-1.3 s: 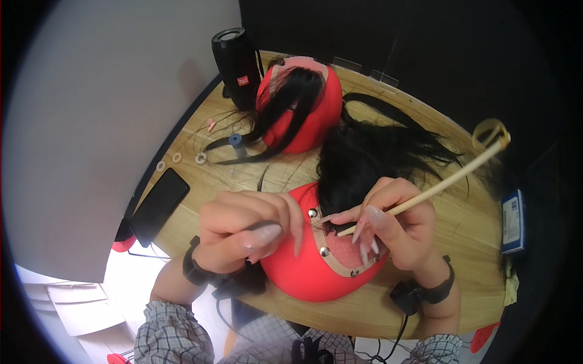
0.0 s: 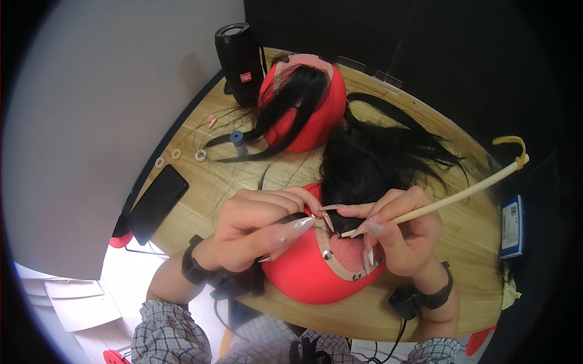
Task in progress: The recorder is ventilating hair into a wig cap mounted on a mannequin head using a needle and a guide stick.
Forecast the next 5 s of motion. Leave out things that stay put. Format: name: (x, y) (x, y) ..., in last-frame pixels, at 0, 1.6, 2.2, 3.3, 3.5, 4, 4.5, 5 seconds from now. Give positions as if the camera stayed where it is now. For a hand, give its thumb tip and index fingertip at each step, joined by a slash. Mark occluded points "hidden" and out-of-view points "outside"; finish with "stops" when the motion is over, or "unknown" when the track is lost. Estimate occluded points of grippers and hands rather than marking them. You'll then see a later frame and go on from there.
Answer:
long wooden-handled ventilating needle: (441, 204) (434, 177) (426, 166) (411, 165) (410, 164) (410, 164) (417, 166) (418, 180)
thin bundle of black hair: (293, 218) (314, 238) (326, 243) (321, 289) (324, 283) (327, 287) (328, 287) (327, 314)
left hand: (294, 227)/(276, 250) (296, 244)/(285, 241) (304, 258)/(306, 248) (323, 291)/(297, 298) (326, 286)/(294, 300) (329, 287)/(298, 298) (327, 289)/(299, 300) (332, 313)/(316, 314)
right hand: (372, 221)/(373, 219) (369, 210)/(374, 217) (373, 198)/(365, 213) (373, 191)/(359, 203) (371, 192)/(358, 201) (367, 195)/(356, 198) (374, 195)/(359, 197) (374, 201)/(364, 214)

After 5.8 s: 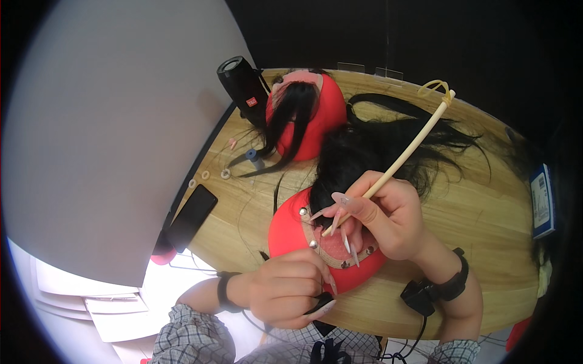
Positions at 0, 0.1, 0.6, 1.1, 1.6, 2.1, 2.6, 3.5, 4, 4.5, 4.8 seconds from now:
long wooden-handled ventilating needle: (397, 165) (396, 164) (393, 153) (397, 152) (418, 181) (413, 163) (417, 156) (444, 143) (487, 130) (532, 145) (356, 238)
thin bundle of black hair: (322, 300) (321, 300) (316, 294) (318, 293) (322, 292) (312, 285) (298, 276) (158, 227) (277, 279) (223, 234) (213, 240)
left hand: (325, 300)/(309, 300) (325, 300)/(308, 301) (314, 291)/(301, 297) (319, 289)/(304, 297) (321, 287)/(305, 295) (312, 283)/(295, 292) (300, 274)/(284, 287) (117, 175)/(126, 202) (334, 224)/(323, 258) (230, 161)/(233, 231) (210, 156)/(223, 234)
right hand: (347, 199)/(343, 212) (346, 199)/(342, 212) (346, 196)/(351, 205) (343, 197)/(359, 207) (355, 191)/(358, 217) (358, 195)/(338, 199) (371, 176)/(347, 191) (439, 132)/(398, 166) (498, 115)/(464, 143) (514, 108)/(490, 80) (320, 233)/(313, 209)

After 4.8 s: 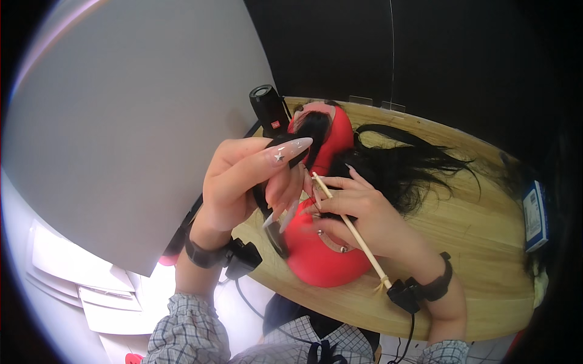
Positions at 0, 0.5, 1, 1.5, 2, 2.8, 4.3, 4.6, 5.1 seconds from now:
long wooden-handled ventilating needle: (353, 230) (400, 199) (449, 152) (514, 153) (336, 246) (374, 236) (346, 245) (342, 241) (370, 213)
thin bundle of black hair: (261, 198) (231, 228) (228, 231) (276, 237) (287, 268) (309, 216) (305, 264) (296, 267) (267, 260)
left hand: (270, 148)/(267, 198) (212, 171)/(210, 213) (233, 192)/(241, 220) (278, 209)/(276, 232) (294, 245)/(298, 250) (267, 232)/(276, 246) (294, 241)/(289, 262) (288, 242)/(294, 256) (266, 246)/(272, 246)
right hand: (325, 224)/(320, 207) (351, 175)/(342, 170) (431, 135)/(425, 137) (491, 123)/(478, 109) (315, 246)/(296, 208) (339, 219)/(334, 201) (317, 246)/(306, 220) (311, 243)/(302, 219) (372, 195)/(327, 196)

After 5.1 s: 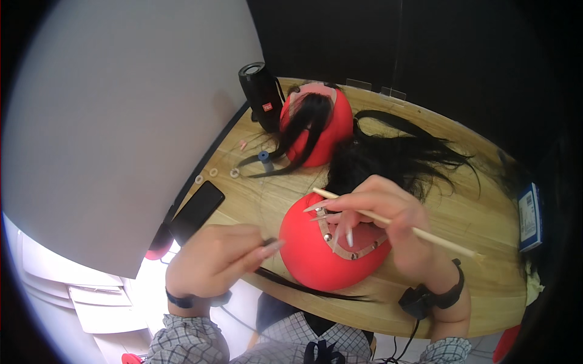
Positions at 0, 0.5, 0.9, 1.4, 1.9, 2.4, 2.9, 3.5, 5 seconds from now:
long wooden-handled ventilating needle: (399, 225) (407, 182) (406, 190) (419, 189) (420, 191) (422, 191) (422, 198) (421, 194) (401, 163)
thin bundle of black hair: (268, 271) (303, 240) (308, 235) (295, 233) (295, 232) (295, 232) (296, 233) (296, 234) (330, 235)
left hand: (266, 256)/(272, 254) (301, 252)/(293, 251) (305, 246)/(298, 244) (293, 240)/(282, 247) unknown
right hand: (405, 205)/(343, 199) (356, 200)/(354, 206) (360, 202)/(354, 206) (357, 214)/(362, 214) (360, 214)/(361, 214) (358, 215)/(360, 215) (356, 219)/(360, 217) (358, 217)/(362, 217) (366, 184)/(357, 201)

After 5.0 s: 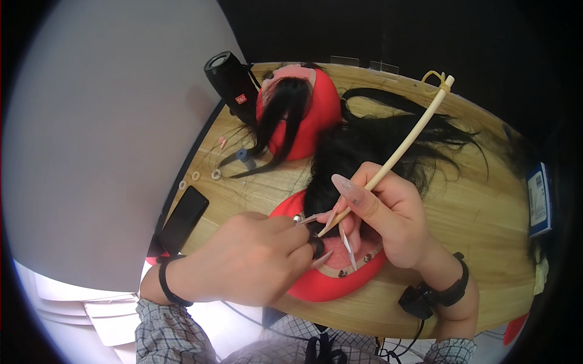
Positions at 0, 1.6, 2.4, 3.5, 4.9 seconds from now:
thin bundle of black hair: (315, 245) (308, 254) (300, 283) (307, 287) (300, 292)
left hand: (297, 266)/(294, 255) (292, 265)/(282, 267) (308, 286)/(284, 289) (311, 288)/(291, 292) (306, 295)/(284, 298)
right hand: (350, 188)/(342, 208) (344, 182)/(335, 201) (344, 185)/(337, 202) (344, 194)/(337, 204) (343, 203)/(347, 212)

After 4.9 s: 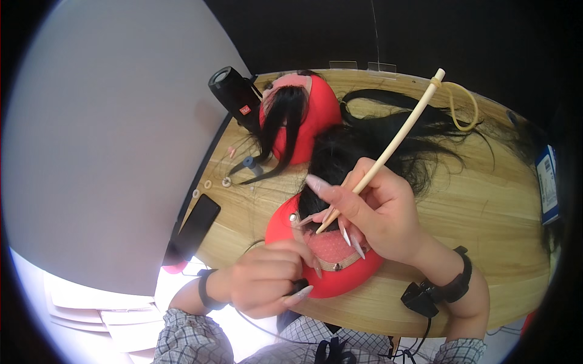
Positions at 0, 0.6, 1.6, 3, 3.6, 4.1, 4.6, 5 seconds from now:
long wooden-handled ventilating needle: (387, 153) (394, 134) (499, 33) (483, 121) hidden hidden hidden hidden
thin bundle of black hair: (300, 286) (244, 262) (190, 260) (246, 261) (270, 176) (263, 173) (253, 218) (252, 231)
left hand: (305, 288)/(285, 291) (252, 267)/(247, 277) (160, 215)/(177, 248) (280, 207)/(297, 231) (294, 78)/(284, 121) (262, 79)/(264, 113) (262, 138)/(270, 167) (269, 141)/(277, 172)
right hand: (333, 197)/(340, 206) (364, 145)/(346, 167) (462, 15)/(439, 22) (407, 42)/(396, 82) unknown

